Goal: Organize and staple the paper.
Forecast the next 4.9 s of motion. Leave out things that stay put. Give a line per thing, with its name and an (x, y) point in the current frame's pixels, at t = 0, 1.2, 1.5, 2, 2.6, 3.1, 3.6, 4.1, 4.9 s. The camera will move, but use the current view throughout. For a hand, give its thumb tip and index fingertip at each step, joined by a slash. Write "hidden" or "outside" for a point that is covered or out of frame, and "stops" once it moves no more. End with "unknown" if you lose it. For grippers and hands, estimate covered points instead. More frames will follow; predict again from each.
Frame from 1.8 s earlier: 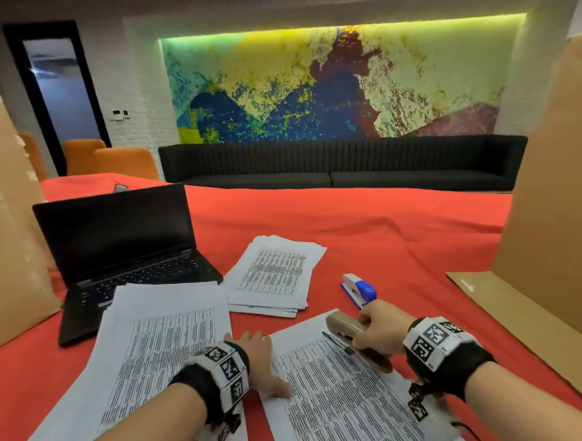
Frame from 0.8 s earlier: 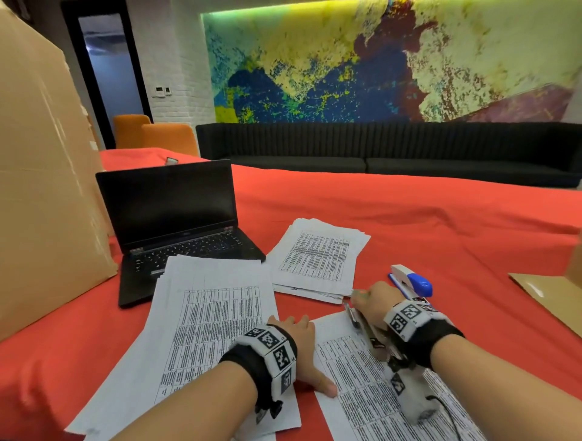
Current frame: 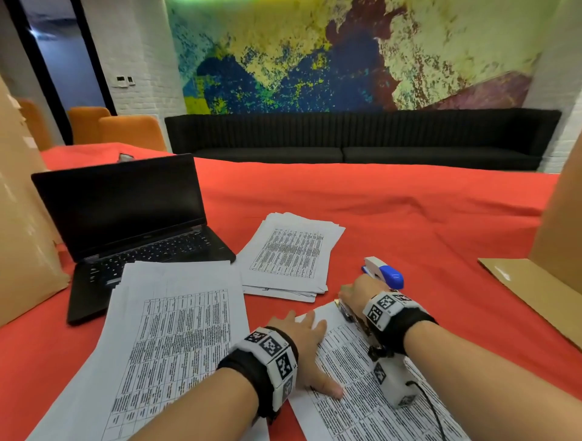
beige metal staple remover: (351, 315) (194, 365) (98, 421) (93, 434) (363, 352) (432, 313) (462, 329) (547, 375) (547, 375)
blue and white stapler: (383, 275) (383, 275) (383, 275) (383, 275) (383, 275) (383, 275) (383, 275) (379, 272) (374, 267)
set of printed sheets: (368, 386) (368, 386) (368, 386) (368, 386) (368, 386) (369, 353) (358, 338) (384, 199) (316, 229)
left hand: (339, 394)/(327, 319) (178, 352)/(179, 348) outside outside (248, 328)/(247, 307) (300, 353)/(287, 321) (287, 280)/(285, 276) (313, 172)/(314, 158) (277, 214)/(276, 202)
right hand: (343, 289)/(354, 295) (173, 324)/(190, 342) (64, 387)/(98, 382) (77, 393)/(98, 391) (340, 314)/(355, 334) (422, 290)/(420, 284) (374, 303)/(378, 301) (413, 177)/(413, 171) (366, 262)/(376, 273)

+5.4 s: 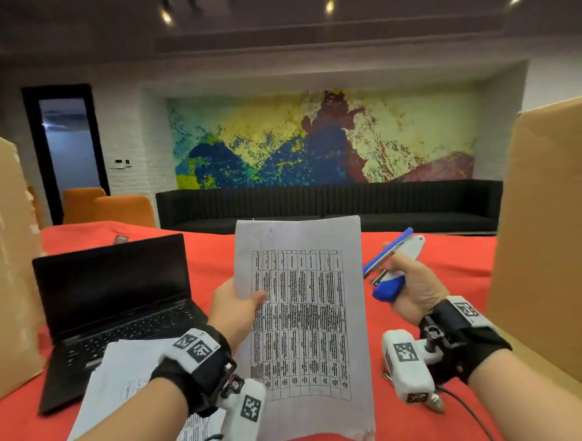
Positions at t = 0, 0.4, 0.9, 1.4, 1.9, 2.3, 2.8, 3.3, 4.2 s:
beige metal staple remover: (431, 398) (431, 398) (431, 398) (431, 398) (431, 398) (431, 398) hidden hidden (418, 383)
blue and white stapler: (394, 264) (396, 286) (361, 319) (385, 226) (327, 213) (293, 216) (294, 320) (343, 350) (365, 336)
set of printed sheets: (303, 323) (285, 323) (308, 322) (312, 330) (338, 336) (343, 358) (191, 390) (155, 404) (155, 404)
set of printed sheets: (262, 322) (262, 322) (262, 322) (262, 322) (262, 322) (262, 322) (262, 322) (262, 322) (296, 326)
left hand: (263, 294)/(263, 278) (253, 290)/(251, 278) (276, 298)/(268, 285) (279, 305)/(274, 288) (299, 310)/(302, 292) (300, 326)/(302, 313) (138, 359)/(134, 357) (251, 365)/(245, 347) (329, 363)/(319, 370)
right hand: (384, 260)/(385, 249) (389, 289)/(374, 267) (351, 324)/(351, 318) (357, 205)/(375, 213) (303, 187)/(317, 199) (278, 185)/(294, 204) (283, 294)/(294, 306) (336, 340)/(352, 336) (393, 355)/(393, 347)

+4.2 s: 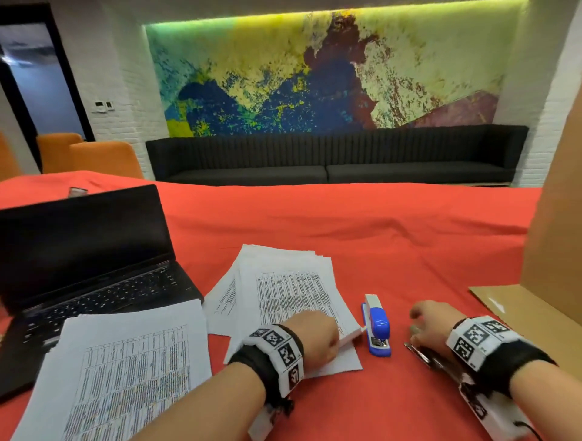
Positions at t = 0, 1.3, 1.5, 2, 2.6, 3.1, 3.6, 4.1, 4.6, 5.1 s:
beige metal staple remover: (435, 357) (385, 340) (390, 339) (416, 339) (429, 345) (409, 382) (366, 407) (353, 400) (321, 376) (325, 383)
set of printed sheets: (293, 300) (290, 315) (290, 315) (291, 329) (293, 390) outside outside outside outside outside
left hand: (333, 344)/(321, 350) (285, 383)/(287, 351) (281, 359)/(276, 367) (271, 352)/(274, 353) (278, 359)/(281, 365) outside/(311, 417) (225, 392)/(215, 372) (284, 395)/(280, 331) outside/(284, 358) outside/(288, 362)
right hand: (410, 331)/(410, 320) (353, 321)/(359, 298) (358, 314)/(367, 296) (383, 307)/(392, 291) (397, 306)/(409, 290) (363, 348)/(374, 328) (345, 419)/(349, 369) (328, 382)/(351, 391) (309, 364)/(315, 376) (316, 364)/(324, 381)

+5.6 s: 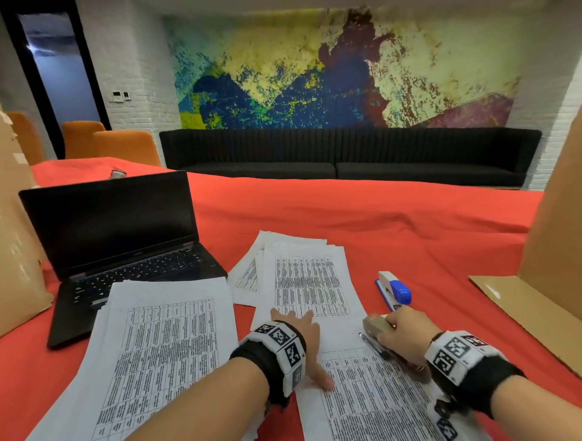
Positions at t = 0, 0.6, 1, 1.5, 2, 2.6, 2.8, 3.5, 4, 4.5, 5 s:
beige metal staple remover: (391, 346) (386, 333) (384, 340) (362, 323) (122, 429) outside outside outside (478, 369) (514, 391) outside
set of printed sheets: (373, 396) (373, 396) (373, 396) (373, 396) (373, 396) (373, 396) (373, 396) (373, 396) (397, 420) (409, 410) (387, 330)
left hand: (333, 390)/(312, 331) (350, 397)/(340, 330) (349, 396)/(339, 330) (330, 339)/(318, 297) (178, 388)/(183, 373) outside outside (175, 363)/(179, 366) (317, 354)/(291, 320) (321, 346)/(311, 319) (306, 277)/(302, 267)
right hand: (379, 328)/(393, 342) (375, 326)/(389, 336) (380, 327)/(388, 336) (353, 311)/(358, 324) (148, 351)/(175, 386) outside outside (298, 361)/(319, 384) (433, 325)/(456, 350) (424, 343)/(438, 339) (427, 266)/(419, 260)

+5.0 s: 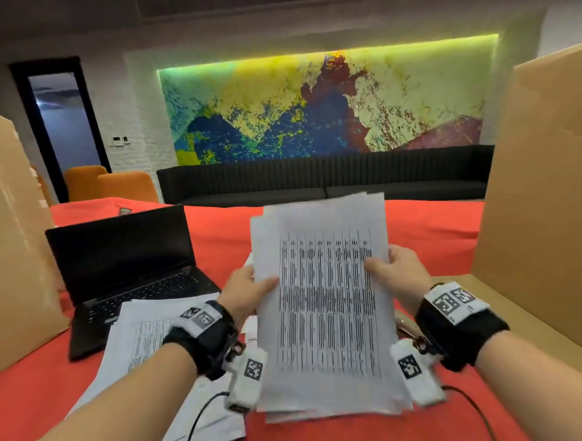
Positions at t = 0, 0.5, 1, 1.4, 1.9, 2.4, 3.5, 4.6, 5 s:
blue and white stapler: hidden hidden hidden hidden (357, 292) (350, 275) (351, 285) (348, 163) (350, 154)
set of printed sheets: (326, 305) (319, 290) (316, 293) (311, 288) (274, 279) (265, 278) (297, 290) (299, 291) (292, 296)
left hand: (276, 279)/(274, 272) (282, 248)/(271, 233) (283, 218)/(259, 183) (266, 214)/(253, 207) (243, 265)/(241, 256) (233, 270)/(233, 261) (264, 252)/(250, 245) (262, 259)/(264, 244) (260, 257)/(261, 246)
right hand: (365, 262)/(359, 258) (365, 272)/(376, 243) (363, 238)/(387, 172) (366, 221)/(374, 178) (350, 286)/(356, 280) (346, 270)/(354, 283) (350, 300)/(344, 289) (332, 160)/(350, 147) (335, 154)/(360, 137)

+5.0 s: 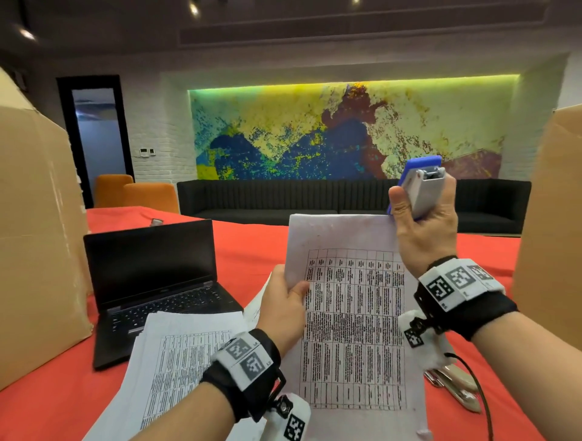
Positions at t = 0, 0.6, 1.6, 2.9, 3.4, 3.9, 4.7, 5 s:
beige metal staple remover: (455, 384) (455, 384) hidden (436, 360) (395, 343) (375, 351) (404, 357) (394, 349)
blue and white stapler: (418, 188) (336, 190) (363, 329) (374, 316) stops
set of printed sheets: (353, 327) (373, 331) (228, 363) (209, 364) stops
set of printed sheets: (368, 356) (368, 356) (368, 356) (331, 306) (334, 373) (329, 366) (320, 334) (316, 318)
left hand: (303, 280)/(305, 269) (317, 290)/(317, 287) (249, 328)/(245, 310) (308, 315)/(299, 325) (337, 420)/(328, 417) (307, 427)/(324, 405) (296, 375)/(294, 371) (290, 333)/(286, 342)
right hand: (394, 185)/(418, 170) (320, 194)/(332, 202) (362, 334)/(374, 343) (425, 348)/(426, 340) (384, 336)/(381, 316) (365, 343)/(362, 321) (394, 357)/(387, 332) (386, 347)/(380, 323)

